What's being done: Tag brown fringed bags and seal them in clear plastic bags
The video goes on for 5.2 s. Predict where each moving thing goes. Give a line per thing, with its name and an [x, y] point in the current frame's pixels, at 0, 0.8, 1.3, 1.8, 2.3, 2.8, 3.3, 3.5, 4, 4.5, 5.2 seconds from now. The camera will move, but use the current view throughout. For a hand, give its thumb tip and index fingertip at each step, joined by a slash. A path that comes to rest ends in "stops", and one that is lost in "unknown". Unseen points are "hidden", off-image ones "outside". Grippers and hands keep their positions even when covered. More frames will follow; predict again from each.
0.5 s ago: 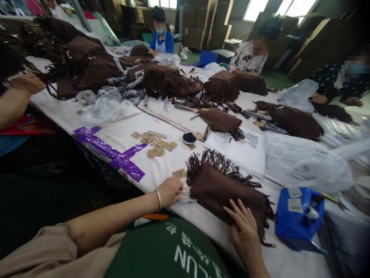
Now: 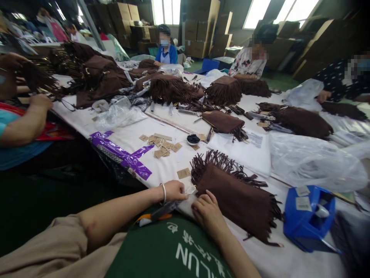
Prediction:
kraft paper hang tag: [184, 173] [184, 173] [186, 173] [177, 177] [217, 188] [211, 177] stops
left hand: [188, 197]/[181, 196] [211, 195]/[209, 199] [184, 179]/[184, 172] [174, 177]/[174, 179] [219, 191]/[215, 193] [190, 180]/[187, 183] [190, 176]/[193, 182] [199, 178]/[202, 182] [196, 164]/[203, 165] [195, 162]/[201, 162] [184, 150]/[183, 146]
right hand: [194, 209]/[193, 210] [229, 196]/[221, 187] [210, 206]/[204, 197] [208, 207]/[203, 190] [216, 197]/[217, 187] [203, 206]/[204, 187] [219, 194]/[213, 180] [218, 202]/[209, 185] [217, 212]/[206, 192] [216, 213]/[204, 193] [216, 215]/[204, 194]

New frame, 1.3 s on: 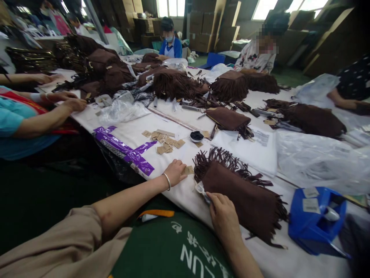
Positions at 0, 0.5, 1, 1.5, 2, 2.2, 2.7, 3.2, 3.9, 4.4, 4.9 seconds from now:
brown fringed bag: [240, 198] [239, 197] [243, 196] [239, 196] [240, 189] [235, 192] [232, 194] [234, 195] [232, 197] stops
kraft paper hang tag: [188, 170] [179, 174] [218, 187] [218, 191] stops
left hand: [186, 175]/[186, 168] [176, 174]/[176, 175] [222, 189]/[218, 190] [192, 177]/[190, 180] [193, 173]/[195, 179] [201, 175]/[205, 179] [199, 161]/[206, 162] [197, 159]/[204, 159] [187, 146]/[186, 142] [175, 167]/[178, 164] [199, 163]/[205, 166]
right hand: [212, 204]/[206, 194] [210, 205]/[206, 188] [219, 195]/[220, 185] [205, 204]/[206, 184] [222, 192]/[215, 178] [221, 200]/[212, 183] [219, 210]/[208, 190] [218, 211]/[207, 190] [218, 213]/[207, 192] stops

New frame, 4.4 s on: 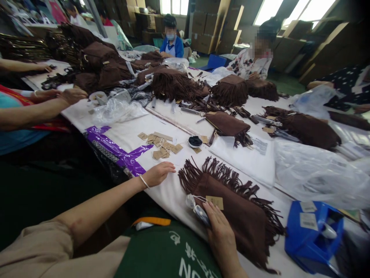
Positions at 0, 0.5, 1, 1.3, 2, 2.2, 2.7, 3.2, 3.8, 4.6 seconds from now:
brown fringed bag: [230, 212] [229, 210] [233, 212] [234, 211] [231, 208] [236, 208] [234, 213] [226, 212] [226, 204] [230, 203]
left hand: [172, 176]/[175, 172] [197, 172]/[204, 175] [213, 198]/[216, 184] [221, 208]/[228, 194] [237, 240]/[257, 238] [236, 235]/[263, 235] [240, 246]/[255, 244] [197, 168]/[195, 170] [231, 165]/[230, 176] [232, 206]/[235, 213]
right hand: [215, 225]/[204, 204] [216, 227]/[205, 206] [212, 228]/[202, 208] [218, 229]/[216, 212] outside/[256, 264] [300, 274]/[264, 239] [276, 231]/[262, 216] [301, 244]/[284, 228] [255, 180]/[241, 186] [259, 245]/[249, 225]

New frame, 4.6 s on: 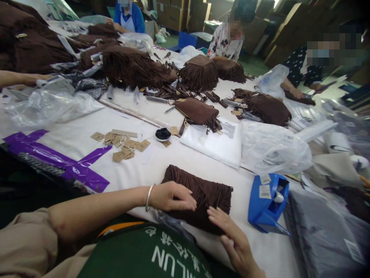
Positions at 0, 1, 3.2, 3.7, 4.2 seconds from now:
brown fringed bag: [197, 197] [195, 197] hidden hidden [185, 189]
left hand: [192, 204]/[198, 209] [190, 231]/[200, 223] [212, 150]/[209, 150] [201, 130]/[202, 125] [215, 143]/[212, 145]
right hand: [221, 233]/[213, 216] [194, 191]/[191, 179] unknown

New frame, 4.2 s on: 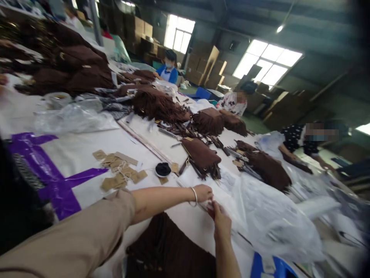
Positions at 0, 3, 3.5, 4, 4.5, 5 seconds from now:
brown fringed bag: [171, 251] [171, 251] outside outside [203, 245] [192, 256]
clear plastic bag: [205, 193] [205, 236] [188, 271] outside [217, 240] [177, 274]
left hand: [215, 197]/[212, 198] [152, 228]/[153, 234] [134, 248]/[137, 254] outside [192, 188]/[197, 188] [109, 277]/outside

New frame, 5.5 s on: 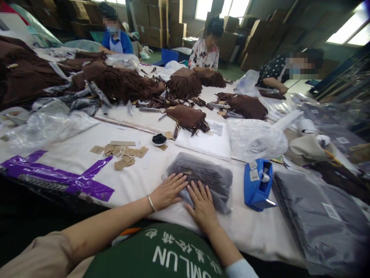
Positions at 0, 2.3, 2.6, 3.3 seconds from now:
brown fringed bag: [199, 181] hidden hidden [198, 171]
clear plastic bag: [198, 188] hidden hidden [198, 180]
small white sachet: hidden [263, 138] [256, 156] [205, 182]
right hand: [185, 202]/[186, 185] [267, 134]/[262, 141] [262, 151]/[254, 157] [224, 186]/[219, 182]

